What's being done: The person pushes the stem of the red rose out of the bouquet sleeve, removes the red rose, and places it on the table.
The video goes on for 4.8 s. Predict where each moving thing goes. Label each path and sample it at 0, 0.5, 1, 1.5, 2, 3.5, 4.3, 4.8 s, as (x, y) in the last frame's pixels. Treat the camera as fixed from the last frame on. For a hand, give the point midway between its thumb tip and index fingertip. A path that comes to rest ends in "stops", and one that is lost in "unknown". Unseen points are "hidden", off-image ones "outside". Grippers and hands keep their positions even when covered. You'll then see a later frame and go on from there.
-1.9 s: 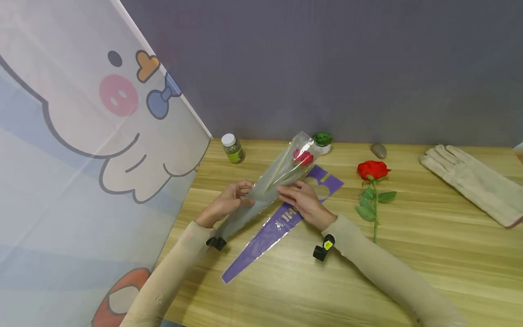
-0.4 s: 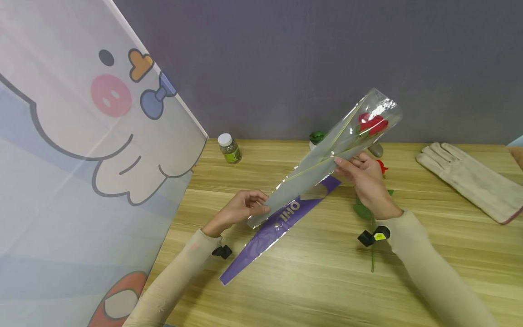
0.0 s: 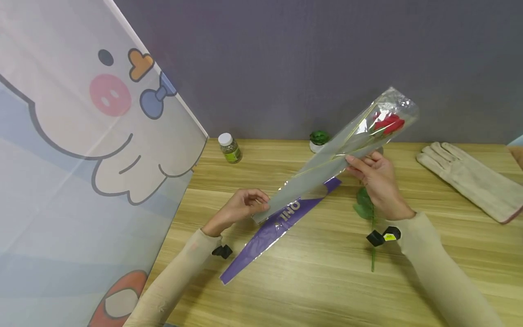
red rose with long bare stem: (388, 124) (392, 121) (390, 121) (391, 121) (392, 118) (396, 117) (414, 109) (418, 110)
translucent gray bouquet sleeve: (337, 155) (341, 154) (341, 154) (343, 154) (342, 155) (341, 157) (351, 153) (353, 152)
right hand: (356, 155) (356, 158) (354, 158) (354, 161) (350, 160) (341, 167) (354, 164) (359, 165)

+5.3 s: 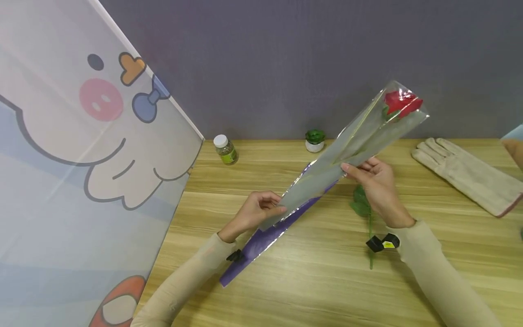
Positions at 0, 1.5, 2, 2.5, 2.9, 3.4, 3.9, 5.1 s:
red rose with long bare stem: (403, 103) (406, 99) (407, 92) (389, 80) (388, 79) (406, 75) (417, 65) (387, 68)
translucent gray bouquet sleeve: (346, 151) (348, 149) (346, 151) (342, 152) (343, 152) (350, 147) (357, 142) (345, 149)
left hand: (285, 211) (288, 208) (290, 205) (296, 208) (299, 208) (295, 210) (293, 209) (305, 213)
right hand: (351, 162) (341, 170) (337, 170) (335, 168) (336, 168) (343, 170) (352, 171) (348, 161)

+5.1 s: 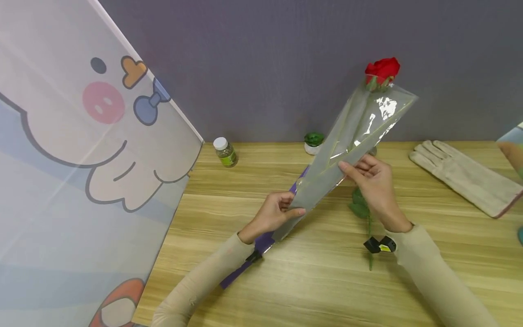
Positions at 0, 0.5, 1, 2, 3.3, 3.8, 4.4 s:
red rose with long bare stem: (382, 71) (386, 64) (387, 69) (362, 65) (383, 59) (372, 64) (386, 79)
translucent gray bouquet sleeve: (343, 151) (345, 148) (344, 149) (330, 157) (338, 153) (331, 158) (332, 164)
left hand: (304, 214) (304, 215) (302, 213) (300, 212) (299, 219) (310, 203) (308, 207)
right hand: (346, 162) (345, 169) (341, 174) (327, 184) (336, 176) (330, 179) (342, 169)

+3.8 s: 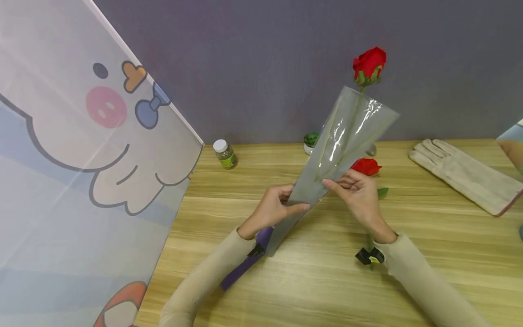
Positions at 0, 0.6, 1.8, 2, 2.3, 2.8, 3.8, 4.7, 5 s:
red rose with long bare stem: (369, 64) (383, 80) (382, 124) (386, 121) (387, 117) (401, 113) (467, 85) (500, 92) (500, 95)
translucent gray bouquet sleeve: (330, 158) (331, 164) (321, 187) (320, 186) (317, 184) (317, 184) (297, 193) (287, 194) (287, 194)
left hand: (309, 204) (308, 208) (288, 224) (289, 223) (290, 219) (289, 217) (268, 215) (262, 209) (260, 208)
right hand: (329, 180) (341, 170) (372, 145) (376, 143) (376, 140) (383, 137) (439, 113) (488, 122) (496, 127)

